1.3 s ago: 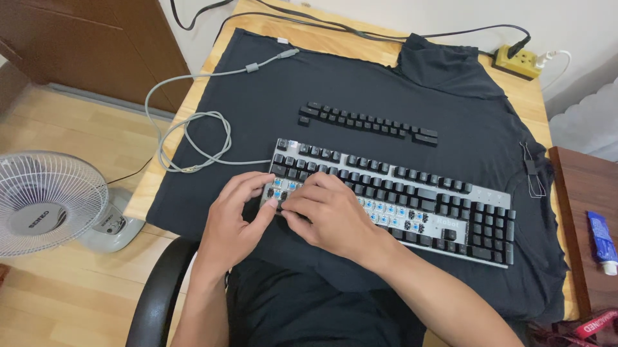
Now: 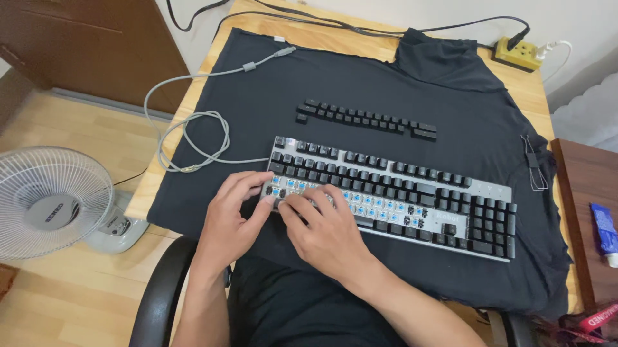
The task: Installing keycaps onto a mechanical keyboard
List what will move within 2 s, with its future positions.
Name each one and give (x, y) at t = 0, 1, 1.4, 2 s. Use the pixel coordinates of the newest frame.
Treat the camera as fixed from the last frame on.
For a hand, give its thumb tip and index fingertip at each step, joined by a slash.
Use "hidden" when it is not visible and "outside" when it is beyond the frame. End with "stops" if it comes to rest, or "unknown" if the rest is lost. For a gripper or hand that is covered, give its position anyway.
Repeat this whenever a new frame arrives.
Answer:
left hand: (270, 197)/(272, 172) (256, 192)/(265, 172) (258, 193)/(266, 173) (264, 196)/(268, 174)
right hand: (288, 213)/(285, 209) (271, 233)/(277, 207) (268, 241)/(270, 207) (276, 257)/(279, 224)

